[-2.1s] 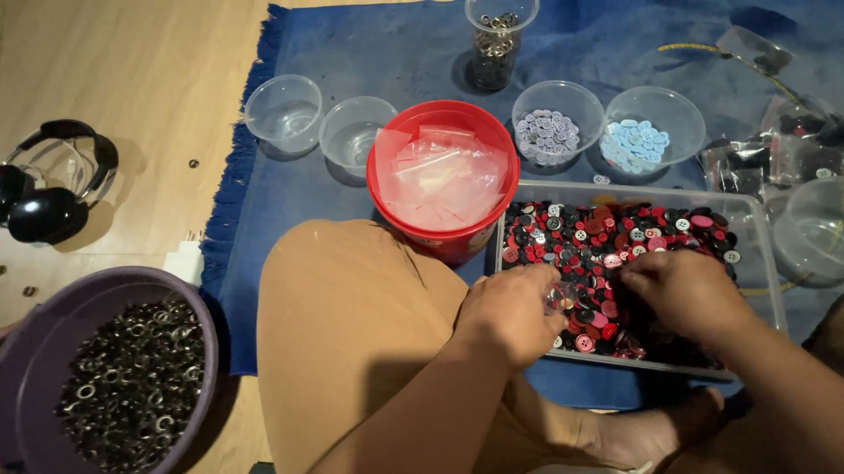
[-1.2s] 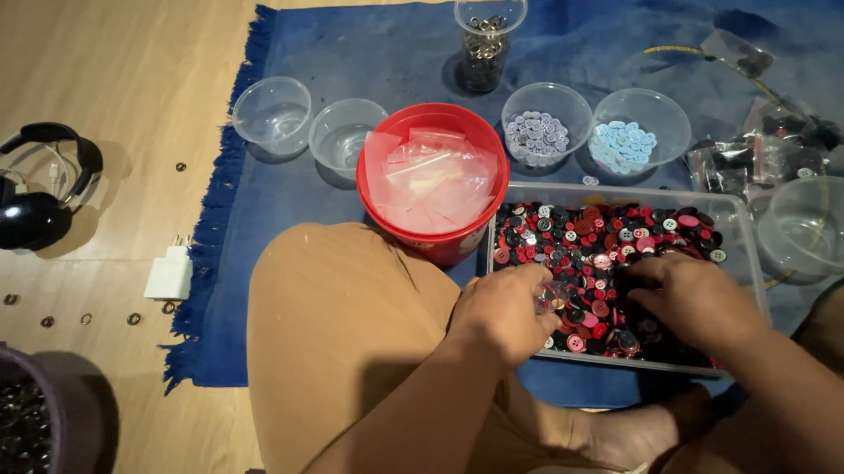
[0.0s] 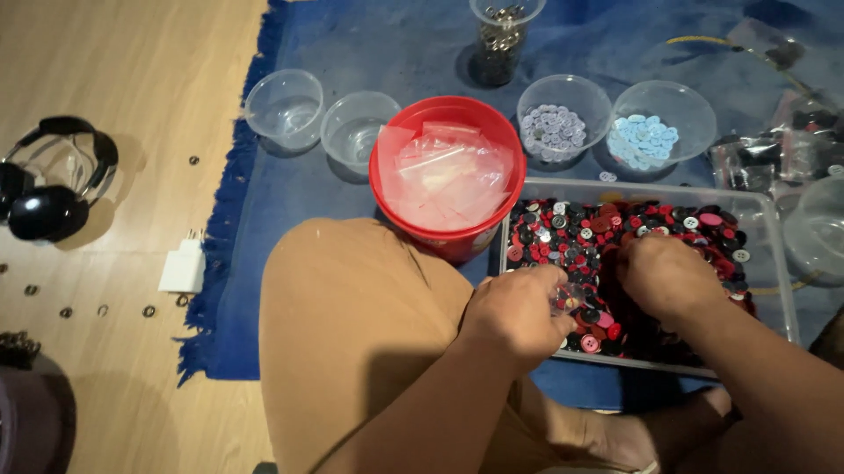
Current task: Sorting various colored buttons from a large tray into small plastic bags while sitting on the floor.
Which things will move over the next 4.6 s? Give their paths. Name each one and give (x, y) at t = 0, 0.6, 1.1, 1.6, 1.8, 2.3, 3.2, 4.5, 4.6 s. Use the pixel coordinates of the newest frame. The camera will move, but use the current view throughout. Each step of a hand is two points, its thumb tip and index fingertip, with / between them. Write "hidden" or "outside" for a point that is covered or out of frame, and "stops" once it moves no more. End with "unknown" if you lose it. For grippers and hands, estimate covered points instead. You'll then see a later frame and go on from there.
left hand: (558, 322)/(558, 285) (555, 324)/(555, 290) (554, 322)/(553, 288) (553, 321)/(554, 295) (554, 321)/(552, 288) (553, 317)/(545, 303) (568, 319)/(560, 282) stops
right hand: (627, 266)/(636, 269) (644, 245)/(647, 250) (595, 278)/(592, 266) (651, 253)/(642, 256) (600, 269)/(595, 268) (575, 303)/(554, 299) (634, 295)/(622, 284) (653, 273)/(655, 268) (626, 273)/(624, 272)

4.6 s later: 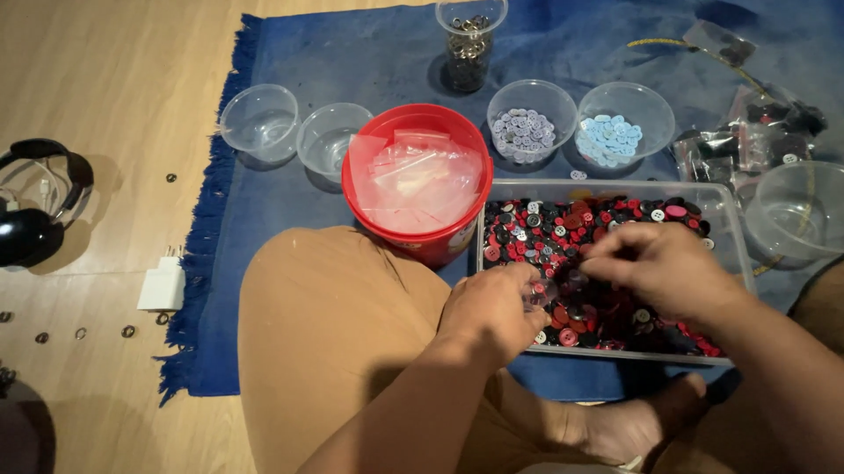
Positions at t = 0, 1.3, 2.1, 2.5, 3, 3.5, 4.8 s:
small clear zip bag of buttons: (538, 294) (535, 296) (525, 299) (531, 277) (534, 285) (537, 287) (538, 294)
left hand: (531, 317)/(533, 284) (536, 318)/(533, 289) (527, 318)/(527, 271) (533, 309)/(528, 237) (537, 316)/(533, 249) (538, 318)/(536, 249) (540, 319)/(537, 269)
right hand: (595, 269)/(593, 269) (565, 286)/(565, 284) (544, 307)/(523, 309) (639, 270)/(623, 249) (661, 259)/(642, 263) (633, 256)/(629, 252) (611, 275)/(599, 263)

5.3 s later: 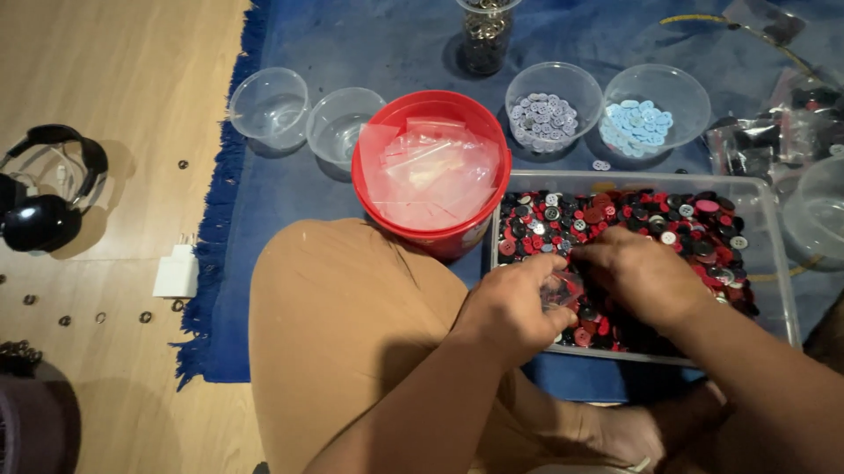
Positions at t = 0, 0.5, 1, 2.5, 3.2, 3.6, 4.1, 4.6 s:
small clear zip bag of buttons: (561, 288) (558, 290) (560, 290) (554, 273) (563, 264) (551, 277) (561, 267) (564, 270)
left hand: (563, 317)/(558, 265) (562, 318)/(558, 266) (564, 317)/(557, 267) (560, 301)/(557, 247) (567, 294)/(563, 237) (558, 288)/(569, 249) (563, 292)/(558, 242) (565, 294)/(560, 247)
right hand: (599, 275)/(579, 253) (671, 253)/(660, 249) (618, 262)/(616, 256) (614, 246)/(608, 242) (678, 253)/(692, 263) (568, 282)/(566, 279) (689, 263)/(676, 257) (607, 265)/(604, 253)

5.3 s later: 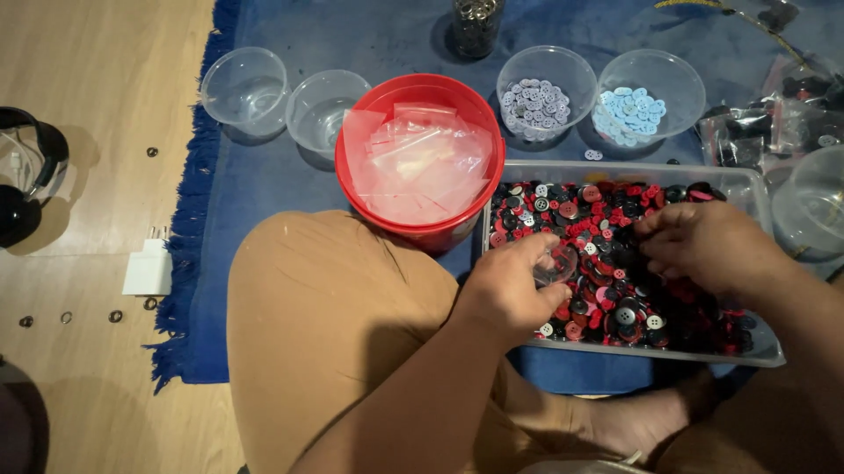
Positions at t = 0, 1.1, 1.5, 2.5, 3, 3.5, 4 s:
left hand: (558, 292)/(552, 240) (555, 293)/(550, 243) (554, 293)/(547, 244) (556, 296)/(565, 259) (560, 295)/(553, 245) (554, 298)/(550, 248) (553, 303)/(548, 251)
right hand: (653, 255)/(641, 241) (630, 245)/(619, 227) (648, 225)/(642, 228) (563, 280)/(557, 278) (632, 258)/(626, 250) (673, 229)/(653, 226) (629, 250)/(619, 242)

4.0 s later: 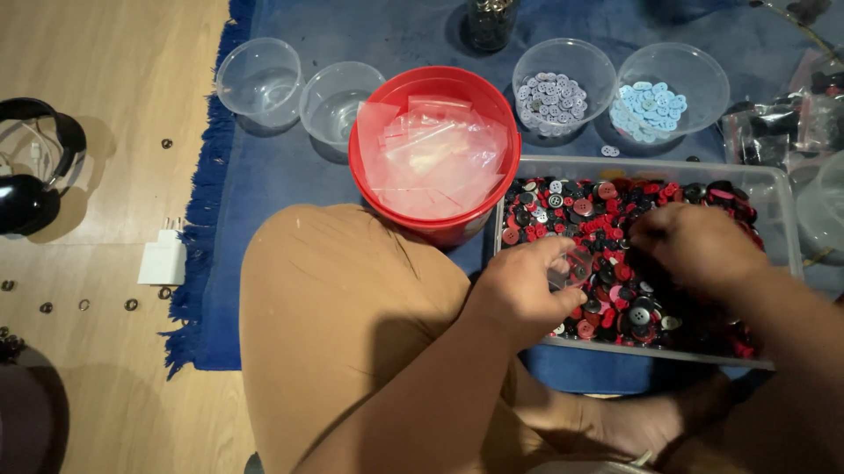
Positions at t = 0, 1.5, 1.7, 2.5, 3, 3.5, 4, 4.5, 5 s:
small clear zip bag of buttons: (570, 270) (570, 272) (573, 269) (571, 259) (588, 274) (661, 237) hidden hidden hidden
left hand: (571, 297)/(566, 244) (580, 297)/(575, 268) (580, 292)/(582, 255) (562, 273)/(568, 254) (574, 283)/(570, 286) (599, 294)/(575, 255) (458, 158)/(470, 126) (445, 126)/(434, 141) (428, 141)/(412, 128)
right hand: (647, 246)/(637, 237) (594, 268)/(579, 260) (612, 253)/(589, 247) (601, 250)/(587, 247) (606, 270)/(589, 268) (688, 219)/(683, 217) (714, 210)/(712, 191) (662, 247)/(652, 229) (651, 252)/(641, 235)

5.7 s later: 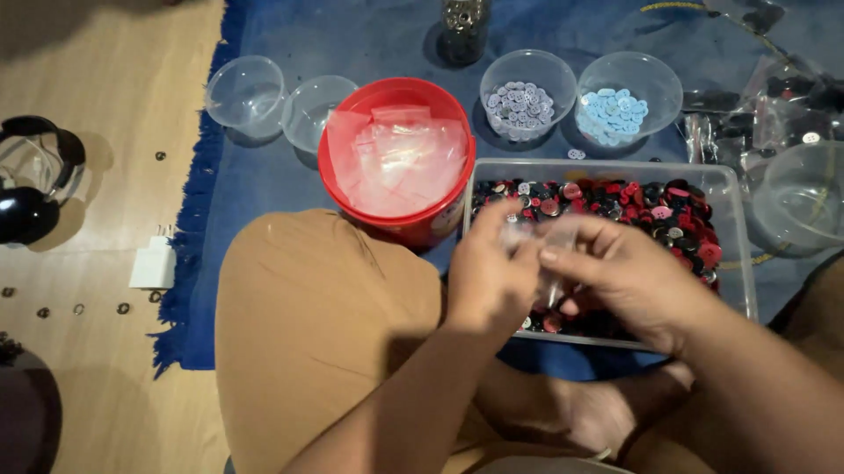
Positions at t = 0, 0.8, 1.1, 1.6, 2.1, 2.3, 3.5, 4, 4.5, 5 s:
empty clear zip bag: (546, 257) (564, 268) (319, 82) hidden hidden hidden hidden hidden hidden hidden
empty clear zip bag: hidden hidden hidden hidden (421, 132) (370, 95) (369, 126) (489, 213) (544, 276) (536, 294)
left hand: (526, 248)/(517, 207) (527, 260)/(523, 257) (313, 143)/(297, 127) (371, 134)/(370, 112) (378, 134)/(387, 134) (358, 129)/(346, 99) (334, 138)/(337, 99) (487, 221)/(488, 149) (562, 275)/(532, 258) (540, 290)/(534, 289)
right hand: (549, 255)/(532, 241) (597, 240)/(584, 237) (605, 232)/(594, 235) (603, 242)/(595, 245) (601, 246)/(595, 250) (601, 249)/(594, 251) (598, 258)/(589, 258) (603, 220)/(536, 234) (564, 277)/(556, 287) (559, 294)/(541, 273)

